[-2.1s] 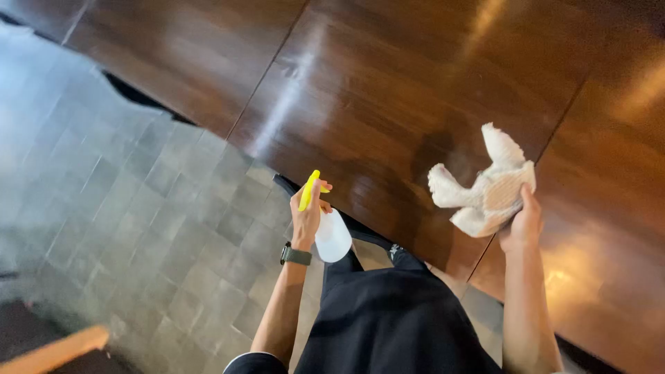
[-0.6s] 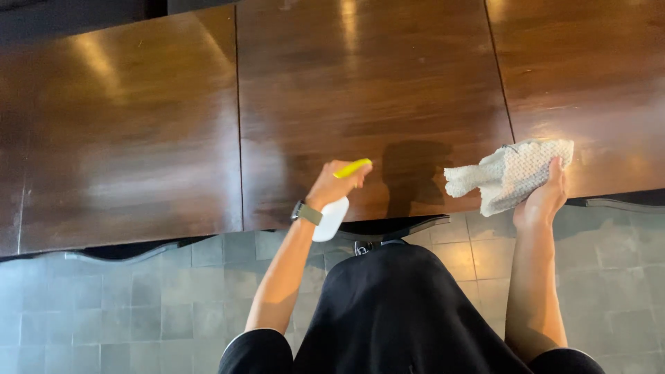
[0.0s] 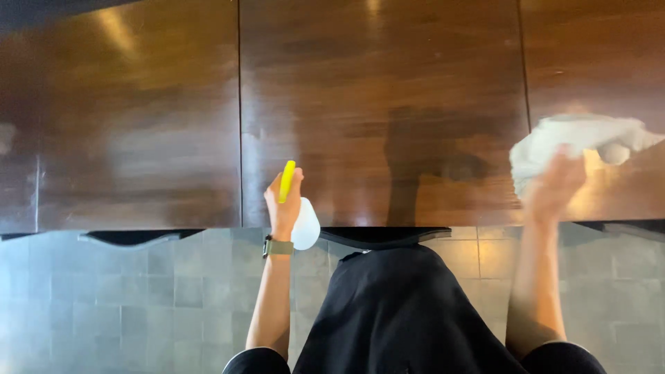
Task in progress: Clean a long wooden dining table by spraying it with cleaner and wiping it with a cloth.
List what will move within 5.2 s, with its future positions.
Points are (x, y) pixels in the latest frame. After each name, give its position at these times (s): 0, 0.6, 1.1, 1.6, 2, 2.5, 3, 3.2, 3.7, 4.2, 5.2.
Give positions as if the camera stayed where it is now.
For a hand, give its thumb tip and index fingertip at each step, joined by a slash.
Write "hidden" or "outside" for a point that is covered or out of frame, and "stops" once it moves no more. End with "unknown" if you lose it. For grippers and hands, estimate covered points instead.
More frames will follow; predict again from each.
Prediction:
white spray bottle with yellow trigger: (299, 210) (280, 200) (288, 175) (277, 186) (295, 183) (304, 177) (284, 164) (274, 161) (284, 173) (344, 197) (276, 214)
cream cleaning cloth: (572, 145) (448, 146) (442, 93) (295, 112) (374, 124) (492, 170) (407, 126) (373, 79) (315, 116) (439, 170) (315, 171)
left hand: (298, 172)/(297, 177) (272, 160)/(282, 165) (283, 148)/(293, 150) (266, 157)/(278, 162) (286, 153)/(296, 159) (299, 151)/(309, 155) (277, 141)/(287, 145) (262, 139)/(274, 144) (268, 144)/(280, 149) (336, 167)/(343, 171) (254, 191)/(268, 191)
right hand: (556, 153)/(568, 146) (432, 149)/(455, 134) (404, 84)/(439, 70) (282, 133)/(278, 110) (360, 134)/(374, 107) (474, 170)/(501, 167) (372, 132)/(390, 115) (336, 85)/(353, 67) (309, 140)/(305, 112) (430, 175)/(446, 155) (298, 205)/(287, 183)

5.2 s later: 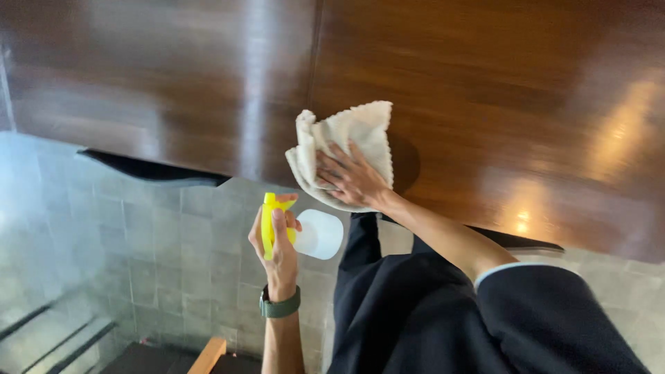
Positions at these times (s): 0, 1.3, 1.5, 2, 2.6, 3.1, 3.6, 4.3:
white spray bottle with yellow trigger: (306, 232) (387, 257) (377, 245) (355, 209) (323, 153) (322, 145) (336, 150) (362, 154)
cream cleaning cloth: (345, 154) (559, 229) (621, 206) (568, 20) outside (613, 78) outside (571, 115)
left hand: (274, 209)/(292, 200) (372, 222)/(384, 217) (361, 209)/(372, 205) (333, 179)/(346, 173) (307, 128)/(320, 126) (309, 117)/(322, 121) (319, 119)/(333, 122) (342, 118)/(356, 122)
right hand: (330, 195)/(313, 173) (543, 233)/(567, 215) (593, 187)/(635, 174) (518, 1)/outside outside outside outside (546, 95)/(586, 91)

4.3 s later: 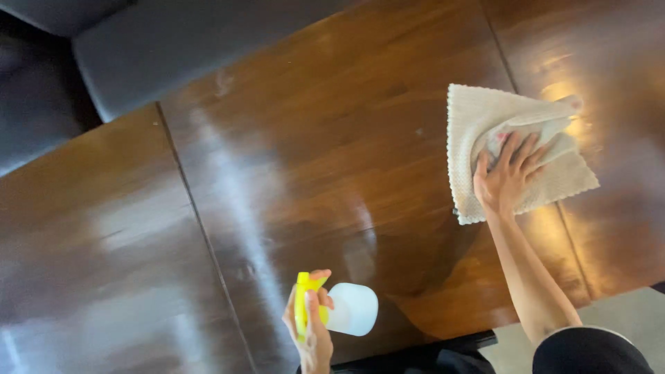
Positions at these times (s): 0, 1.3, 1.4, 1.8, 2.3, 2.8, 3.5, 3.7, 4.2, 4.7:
white spray bottle with yellow trigger: (340, 308) (369, 365) (368, 371) outside outside outside (383, 372) (374, 373) (326, 314) (350, 319)
cream cleaning cloth: (511, 151) (309, 231) (317, 259) (477, 161) (316, 274) (385, 199) (572, 214) outside outside outside
left hand: (306, 288)/(322, 274) (328, 352)/(344, 328) (327, 354)/(343, 330) (318, 364)/(327, 345) outside outside (376, 324)/(374, 327) (377, 319)/(374, 322) (314, 272)/(299, 274) (342, 270)/(332, 263)
right hand: (479, 145)/(511, 125) (310, 236)/(300, 214) (322, 289)/(301, 271) (456, 179)/(467, 154) (328, 304)/(305, 287) (391, 211)/(382, 199) (638, 186)/(597, 169) outside outside outside

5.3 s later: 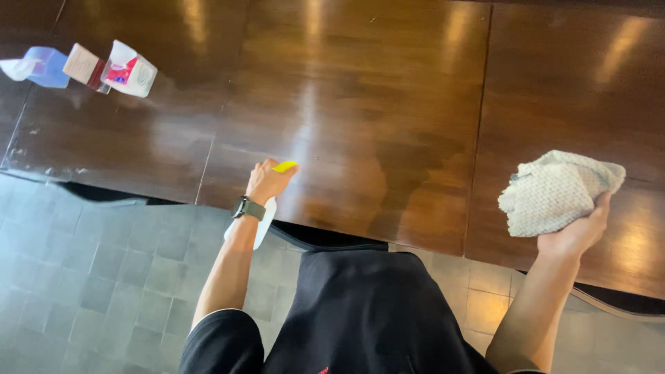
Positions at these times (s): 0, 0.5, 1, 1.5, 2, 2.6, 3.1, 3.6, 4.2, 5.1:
white spray bottle with yellow trigger: (264, 208) (267, 171) (254, 157) (263, 153) (263, 155) (264, 164) (269, 162) (259, 155) (201, 165) (121, 172)
cream cleaning cloth: (558, 192) (544, 211) (439, 150) (415, 142) (326, 108) (371, 124) (376, 138) (395, 168) (391, 168) (233, 117)
left hand: (297, 165)/(284, 167) (264, 125)/(273, 133) (268, 124)/(273, 132) (270, 120)/(277, 131) (271, 123)/(279, 129) (266, 130)/(274, 139) (275, 129)/(282, 139) (269, 125)/(275, 132) (212, 134)/(215, 138) (121, 135)/(133, 145)
right hand: (613, 198)/(597, 172) (608, 234)/(586, 179) (445, 160)/(462, 156) (430, 143)/(431, 144) (369, 93)/(370, 93) (388, 109)/(389, 111) (424, 134)/(424, 135) (372, 160)/(403, 151) (370, 145)/(396, 142) (210, 135)/(211, 111)

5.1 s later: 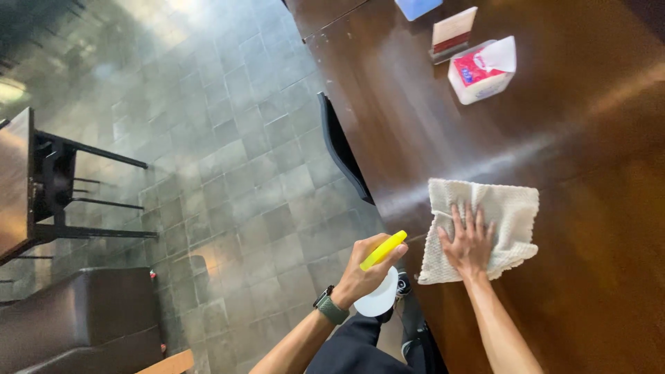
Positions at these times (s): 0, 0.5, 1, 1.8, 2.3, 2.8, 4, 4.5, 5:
white spray bottle with yellow trigger: (378, 279) (461, 292) (526, 311) (483, 276) (514, 304) (531, 319) (487, 284) (531, 299) (509, 293)
cream cleaning cloth: (480, 229) (646, 361) outside (494, 231) (556, 371) outside (635, 328) outside (614, 342)
left hand: (404, 247)/(400, 250) (493, 274)/(491, 277) (564, 296)/(555, 298) (499, 247)/(494, 253) (539, 278)/(533, 282) (564, 300)/(559, 303) (508, 258)/(504, 264) (557, 280)/(551, 283) (529, 269)/(525, 273)
right hand: (442, 227)/(458, 203) (606, 335)/(655, 336) outside (465, 233)/(478, 215) (513, 362)/(544, 343) outside (604, 301)/(633, 294) outside (574, 294)/(608, 306)

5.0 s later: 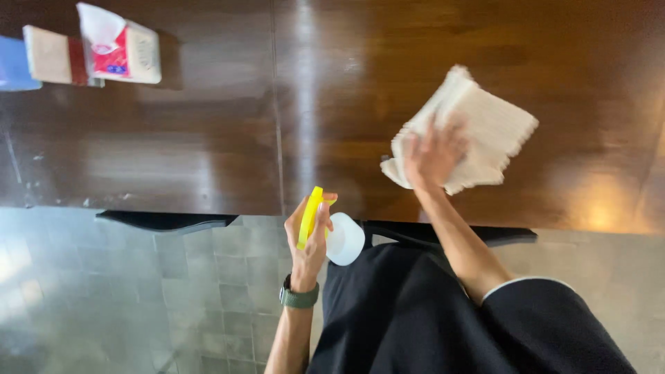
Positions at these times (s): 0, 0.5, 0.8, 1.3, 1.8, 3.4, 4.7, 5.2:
white spray bottle with yellow trigger: (335, 232) (324, 253) (367, 236) (407, 205) (349, 177) (338, 130) (386, 161) (348, 186)
cream cleaning cloth: (462, 135) (314, 129) (459, 71) (609, 106) (427, 12) outside (568, 68) (336, 91)
left hand: (323, 202)/(334, 197) (299, 224)/(312, 220) (349, 200)/(359, 199) (399, 168)/(405, 167) (334, 146)/(344, 147) (329, 103)/(341, 108) (380, 133)/(389, 132) (333, 156)/(343, 153)
right hand: (411, 134)/(438, 113) (301, 164)/(288, 140) (432, 86)/(436, 59) (571, 88)/(607, 70) (370, 33)/outside outside (523, 59)/(564, 45) (327, 122)/(315, 104)

